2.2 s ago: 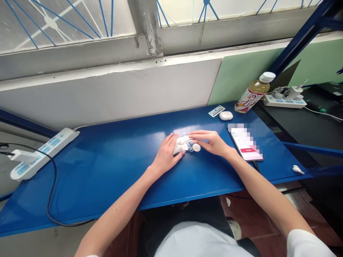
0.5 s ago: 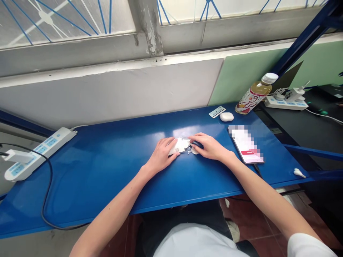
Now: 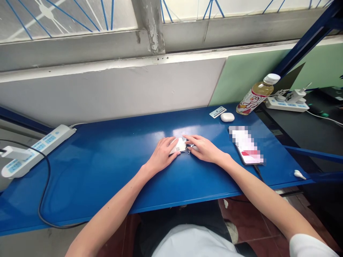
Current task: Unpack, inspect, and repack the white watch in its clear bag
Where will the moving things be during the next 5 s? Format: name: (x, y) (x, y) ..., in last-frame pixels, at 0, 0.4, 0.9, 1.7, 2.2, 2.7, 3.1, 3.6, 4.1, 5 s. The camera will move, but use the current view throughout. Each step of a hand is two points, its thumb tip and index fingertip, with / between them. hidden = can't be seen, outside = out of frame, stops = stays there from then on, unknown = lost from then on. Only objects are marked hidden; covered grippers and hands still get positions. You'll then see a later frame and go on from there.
right hand: (190, 148)/(181, 135) (189, 149)/(183, 138) (189, 146)/(182, 138) (193, 144)/(188, 139) (188, 154)/(183, 146) (192, 150)/(183, 147) (188, 151)/(181, 145) (184, 153)/(179, 149) (188, 149)/(184, 150) (186, 148)/(183, 135)

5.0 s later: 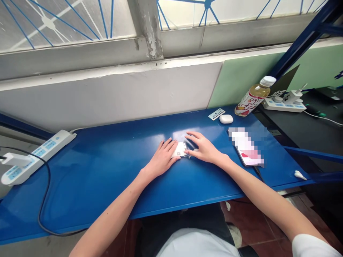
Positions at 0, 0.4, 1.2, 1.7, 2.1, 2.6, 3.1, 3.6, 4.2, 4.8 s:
clear bag with white card: (180, 149) (181, 149) (185, 152) (187, 153) (185, 153) (185, 152) (185, 152) (180, 147) (183, 150) (183, 150)
left hand: (180, 157)/(181, 143) (179, 155)/(182, 142) (176, 149)/(175, 148) (173, 151)/(176, 151) (175, 152)/(175, 144) (183, 165)/(179, 139) (183, 165)/(178, 139) (177, 158)/(175, 142) unknown
right hand: (186, 150)/(183, 138) (192, 144)/(187, 140) (191, 140)/(189, 139) (191, 150)/(188, 141) (192, 162)/(186, 137) (193, 164)/(187, 136) (193, 161)/(188, 137) (193, 149)/(191, 139) (195, 156)/(189, 139) (195, 156)/(189, 140)

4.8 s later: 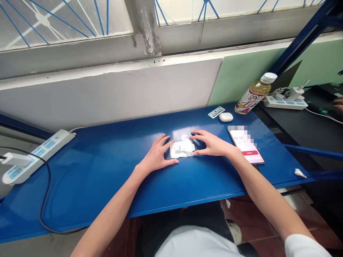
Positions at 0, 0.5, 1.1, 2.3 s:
left hand: (178, 162)/(175, 142) (172, 149)/(174, 145) (176, 154)/(175, 139) (177, 160)/(174, 142)
right hand: (194, 155)/(188, 139) (193, 151)/(187, 143) (192, 147)/(192, 148) (191, 157)/(187, 139)

